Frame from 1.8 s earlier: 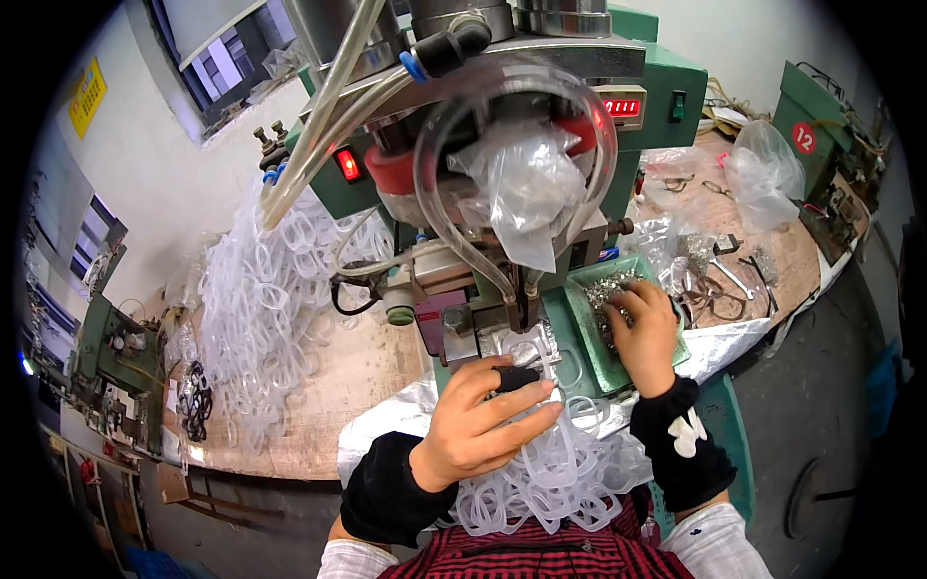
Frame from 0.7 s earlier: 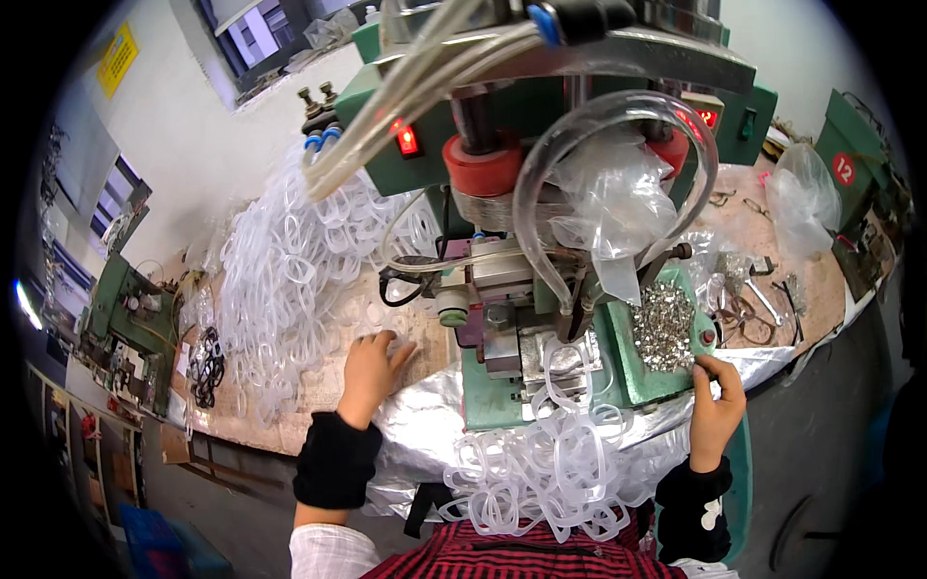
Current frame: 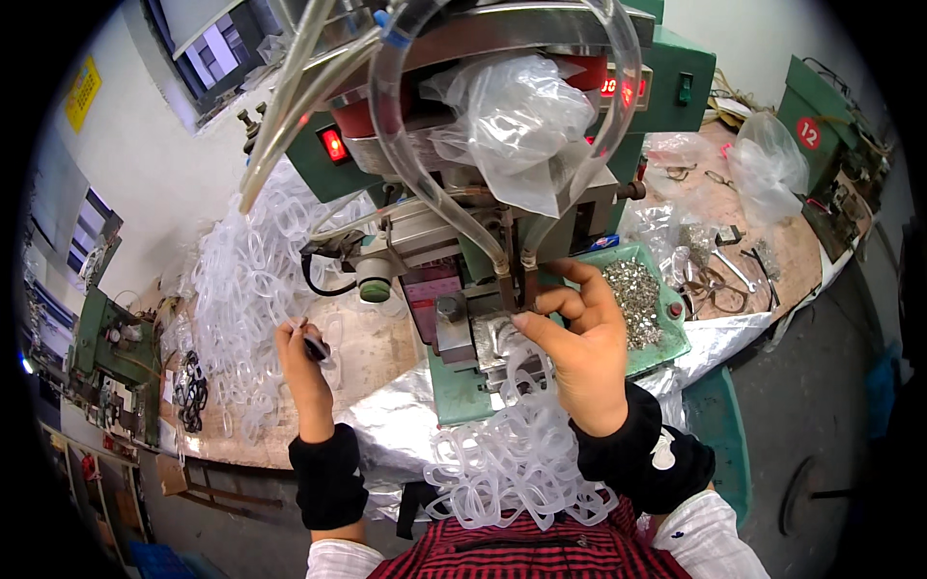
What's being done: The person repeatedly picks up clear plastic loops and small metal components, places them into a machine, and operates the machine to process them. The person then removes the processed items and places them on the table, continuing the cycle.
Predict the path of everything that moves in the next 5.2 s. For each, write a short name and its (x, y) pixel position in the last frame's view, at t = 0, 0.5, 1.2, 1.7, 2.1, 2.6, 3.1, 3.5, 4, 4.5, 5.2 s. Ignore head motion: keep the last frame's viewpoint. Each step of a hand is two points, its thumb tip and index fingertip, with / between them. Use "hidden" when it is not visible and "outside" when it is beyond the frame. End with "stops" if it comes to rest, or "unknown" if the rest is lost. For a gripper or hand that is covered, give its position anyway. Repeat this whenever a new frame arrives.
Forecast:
bunch of clear plastic eyeglass frames: (514, 468) (514, 468) (522, 465) (625, 469) hidden hidden hidden hidden hidden hidden hidden
clear plastic eyeglass frame: (309, 345) (530, 399) (526, 400) (526, 400) (526, 400) (526, 400) hidden hidden hidden hidden hidden
clear plastic eyeglass frame: hidden (333, 356) (333, 356) (333, 356) (350, 354) (314, 346) (536, 395) (545, 394) stops
clear plastic eyeglass frame: hidden hidden hidden hidden hidden hidden hidden hidden hidden (358, 353) (316, 364)
left hand: (302, 329)/(306, 323) (541, 375)/(557, 410) (464, 523)/(448, 491) (483, 491)/(486, 474) (351, 341)/(334, 347) (317, 332)/(331, 345) (545, 369)/(563, 397) (554, 367)/(570, 398) (351, 337)/(343, 331) (369, 341)/(351, 342) (306, 360)/(301, 333)
right hand: (522, 326)/(545, 267) (627, 312)/(632, 304) (637, 293)/(636, 281) (676, 327)/(677, 319) (569, 315)/(573, 294) (523, 326)/(548, 265) (641, 341)/(652, 325) (608, 314)/(608, 303) (633, 304)/(634, 291) (653, 338)/(655, 329) (530, 321)/(550, 268)

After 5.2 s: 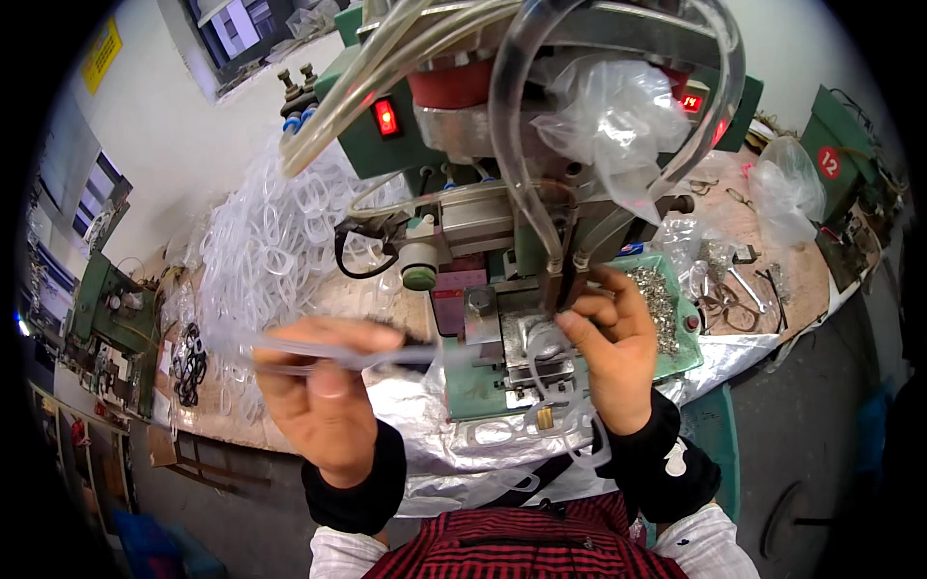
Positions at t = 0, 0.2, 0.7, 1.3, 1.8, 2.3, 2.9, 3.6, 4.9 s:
clear plastic eyeglass frame: (340, 352) (380, 308) (561, 405) (559, 399) (559, 399) (559, 399) hidden hidden hidden
clear plastic eyeglass frame: hidden hidden hidden (342, 330) (366, 280) (339, 303) (536, 425) (560, 403) (560, 403)
clear plastic eyeglass frame: hidden hidden hidden hidden hidden hidden (371, 345) (371, 345) (359, 360)
left hand: (329, 347)/(325, 316) (386, 325)/(384, 297) (555, 415)/(576, 403) (446, 420)/(444, 403) (352, 300)/(361, 287) (351, 311)/(348, 294) (526, 434)/(552, 415) (564, 471)/(545, 412) (353, 355)/(363, 349)
right hand: (560, 320)/(583, 269) (561, 330)/(578, 275) (647, 312)/(654, 303) (676, 310)/(674, 296) (653, 316)/(654, 307) (576, 320)/(599, 268) (570, 354)/(587, 279) (639, 301)/(641, 291) (564, 319)/(588, 276)

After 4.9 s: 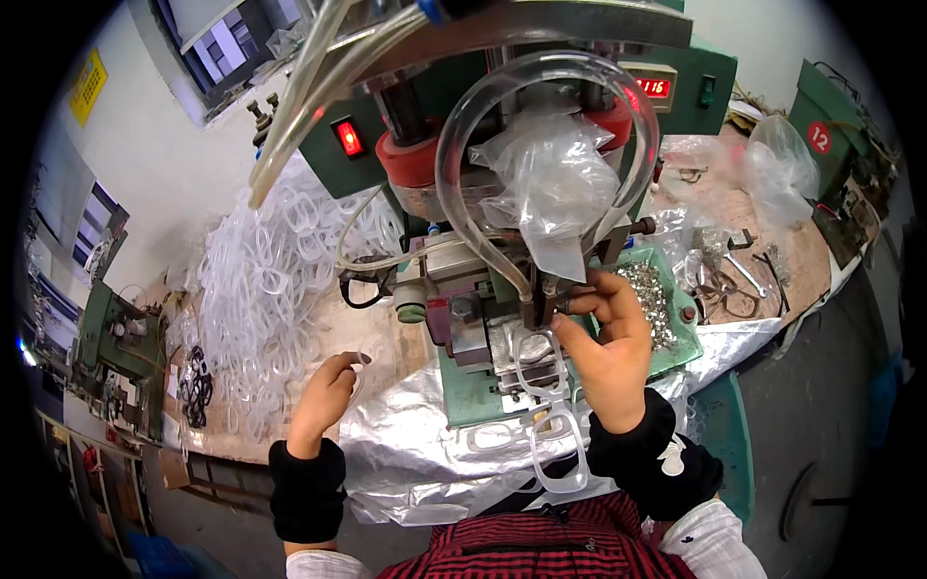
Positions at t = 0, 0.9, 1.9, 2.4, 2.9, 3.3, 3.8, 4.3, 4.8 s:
clear plastic eyeglass frame: (359, 373) (552, 409) (549, 407) (549, 407) hidden hidden hidden hidden hidden
clear plastic eyeglass frame: hidden hidden (379, 331) (357, 345) (467, 405) (553, 406) (558, 396) stops
left hand: (352, 369)/(362, 362) (540, 423)/(576, 404) (370, 337)/(381, 317) (342, 344)/(360, 335) (472, 395)/(485, 376) (540, 421)/(568, 403) (453, 363)/(393, 321) (478, 329)/(408, 290) (411, 262)/(390, 266)
right hand: (551, 322)/(573, 277) (632, 310)/(637, 299) (671, 353)/(672, 345) (554, 325)/(578, 274) (569, 360)/(574, 302) (643, 310)/(651, 304) (647, 310)/(654, 296) (643, 293)/(643, 286) (632, 291)/(633, 283)

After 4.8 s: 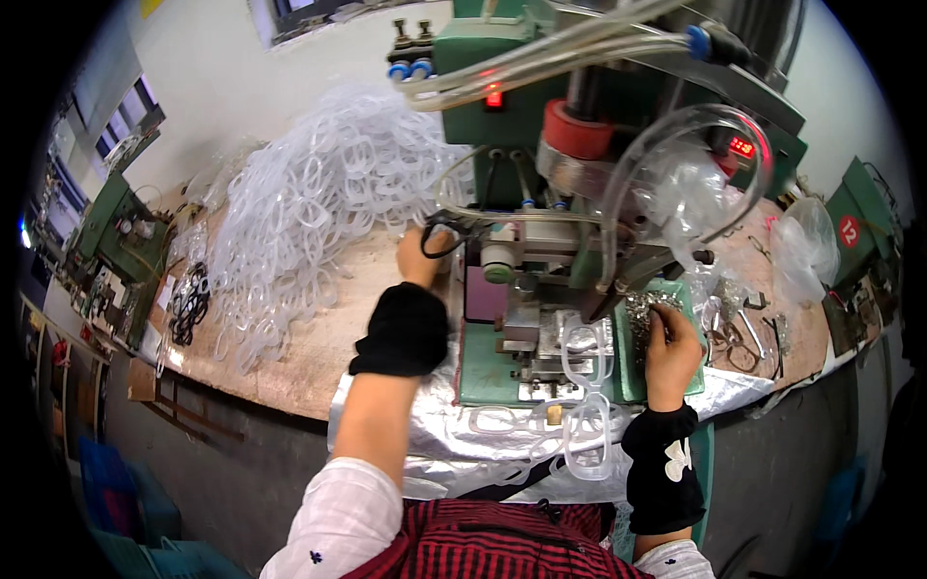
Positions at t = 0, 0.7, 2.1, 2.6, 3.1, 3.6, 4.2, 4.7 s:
clear plastic eyeglass frame: hidden (315, 250) (593, 399) (587, 398) (587, 398) (587, 398) hidden hidden
clear plastic eyeglass frame: hidden hidden hidden hidden hidden hidden (346, 228) (365, 346)
left hand: (449, 234)/(425, 234) (326, 245)/(318, 257) (583, 415)/(611, 397) (491, 326)/(442, 270) (410, 270)/(393, 268) (379, 281)/(389, 309) (361, 227)/(331, 235) (384, 321)/(405, 312)
right hand: (657, 318)/(659, 311) (636, 350)/(639, 335) (660, 347)/(669, 339) (663, 331)/(666, 324) (660, 328)/(663, 318) (608, 321)/(641, 278) (613, 356)/(638, 298) (659, 353)/(665, 354)

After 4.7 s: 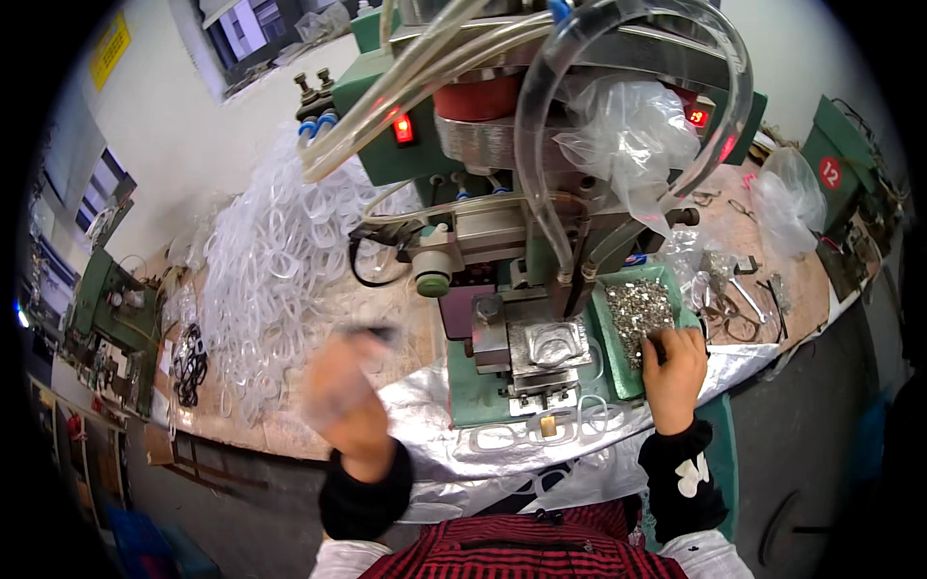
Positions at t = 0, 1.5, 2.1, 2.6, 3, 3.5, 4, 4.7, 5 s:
clear plastic eyeglass frame: (340, 391) (565, 410) (565, 410) hidden hidden hidden hidden hidden hidden
clear plastic eyeglass frame: hidden (394, 308) (394, 308) (394, 308) (394, 308) (394, 308) (394, 308) (394, 308) (399, 276)
left hand: (356, 365)/(374, 352) (501, 308)/(453, 274) (495, 307)/(464, 290) (490, 307)/(460, 288) (496, 309)/(459, 289) (496, 311)/(458, 287) (501, 307)/(458, 279) (409, 303)/(382, 285) (400, 284)/(399, 275)
right hand: (652, 343)/(658, 343) (682, 333)/(682, 321) (588, 324)/(621, 276) (584, 359)/(610, 293) (669, 379)/(681, 355) (650, 335)/(655, 331) stops

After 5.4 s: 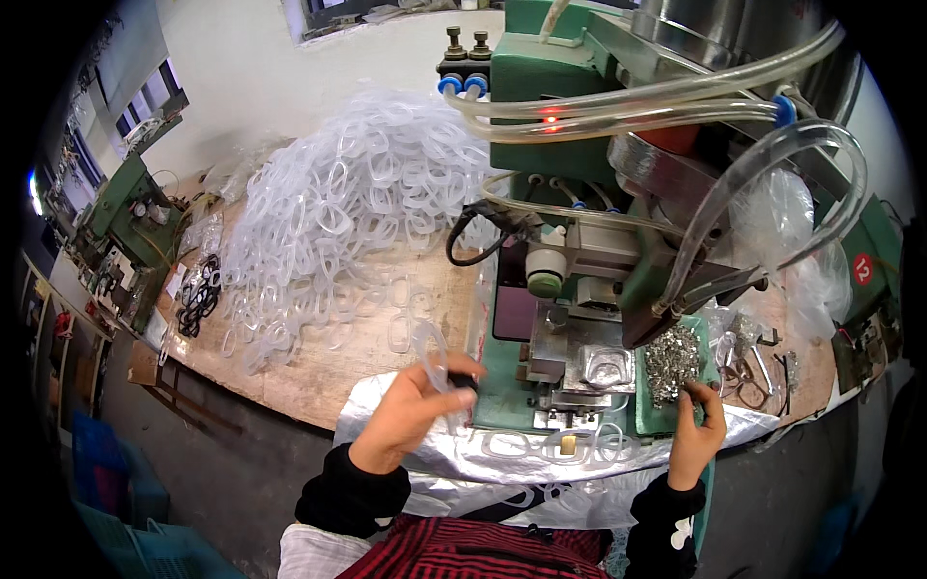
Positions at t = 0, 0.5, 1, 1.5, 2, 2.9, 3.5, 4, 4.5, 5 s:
clear plastic eyeglass frame: (439, 373) (606, 452) (609, 429) (607, 429) (607, 429) (607, 429) hidden hidden hidden hidden
clear plastic eyeglass frame: hidden hidden hidden hidden (411, 321) (411, 321) (440, 332) (446, 332) (600, 439) (611, 432)
left hand: (473, 402)/(480, 375) (629, 461)/(637, 475) (632, 415)/(631, 445) (518, 367)/(502, 342) (546, 315)/(512, 274) (539, 314)/(504, 280) (433, 334)/(452, 322) (436, 342)/(447, 328) (563, 448)/(577, 470) (582, 447)/(593, 460)
right hand: (686, 397)/(691, 390) (681, 395)/(687, 390) (707, 366)/(710, 360) (694, 388)/(697, 380) (692, 378)/(694, 370) (628, 352)/(664, 311) (670, 378)/(690, 339) (677, 378)/(684, 377) (698, 378)/(701, 371) (670, 363)/(673, 357)

